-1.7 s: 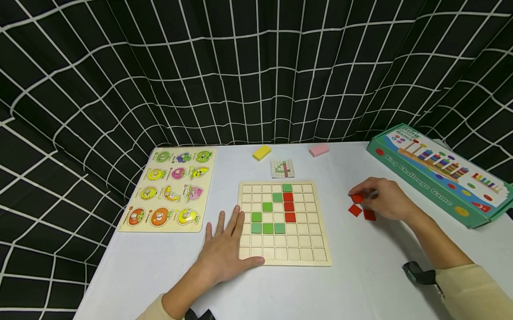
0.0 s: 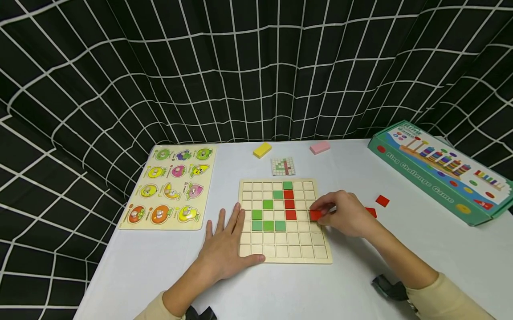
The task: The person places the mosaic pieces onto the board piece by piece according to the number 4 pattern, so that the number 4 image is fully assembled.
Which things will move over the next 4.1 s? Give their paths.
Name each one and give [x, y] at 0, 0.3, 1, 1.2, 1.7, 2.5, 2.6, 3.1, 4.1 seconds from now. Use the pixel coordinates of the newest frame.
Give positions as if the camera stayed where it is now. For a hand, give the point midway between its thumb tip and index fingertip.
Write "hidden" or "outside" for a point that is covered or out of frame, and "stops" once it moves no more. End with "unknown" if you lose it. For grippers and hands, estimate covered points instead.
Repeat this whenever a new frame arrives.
red square mosaic tile: [316, 215] [308, 218] [294, 224] stops
right hand: [320, 216] [312, 220] [300, 225] [299, 226] [300, 227] [307, 220] [314, 218] [344, 209] [374, 214]

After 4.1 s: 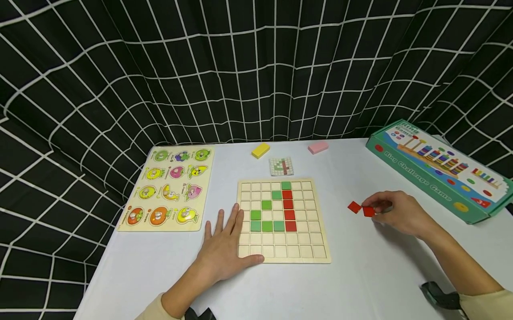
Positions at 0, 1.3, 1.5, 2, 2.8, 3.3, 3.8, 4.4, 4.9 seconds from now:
red square mosaic tile: [369, 212] [359, 210] [352, 212] [334, 217] [304, 229] [295, 235] stops
right hand: [372, 213] [362, 211] [355, 213] [339, 218] [311, 230] [302, 236] [298, 238] [298, 239] [302, 231]

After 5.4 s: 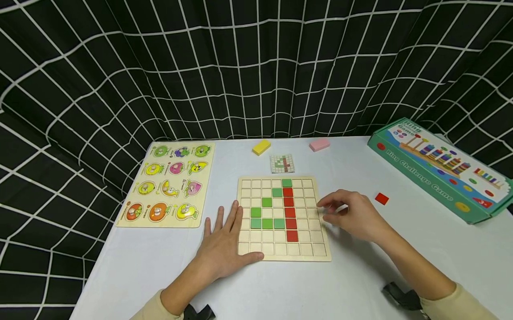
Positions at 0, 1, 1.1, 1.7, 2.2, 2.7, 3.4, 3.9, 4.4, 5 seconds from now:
red square mosaic tile: [355, 206] [354, 205] [354, 205] [354, 205] [349, 207] [337, 212] [313, 229] [302, 240] [295, 248] [293, 249]
right hand: [326, 213] [359, 204] [359, 205] [360, 208] [356, 210] [340, 215] [318, 233] [309, 244] [304, 250] [302, 250]

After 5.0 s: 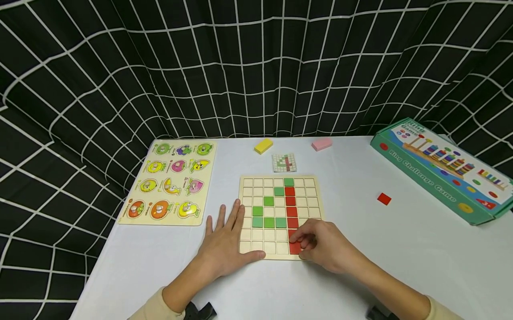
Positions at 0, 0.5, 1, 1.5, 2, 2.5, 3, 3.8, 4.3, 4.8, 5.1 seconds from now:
red square mosaic tile: [384, 199] [384, 199] [384, 199] [384, 199] [384, 198] [384, 198] [384, 198] [376, 198] [362, 199] [342, 202] [330, 207]
right hand: [304, 250] [308, 241] [331, 220] [354, 203] [377, 190] [386, 194] [389, 199] [381, 200] [366, 200] [346, 203] [334, 208]

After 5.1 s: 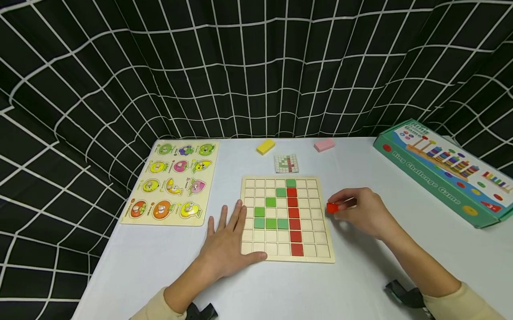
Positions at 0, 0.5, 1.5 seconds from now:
red square mosaic tile: [332, 208] [314, 218] hidden
right hand: [336, 210] [319, 221] unknown

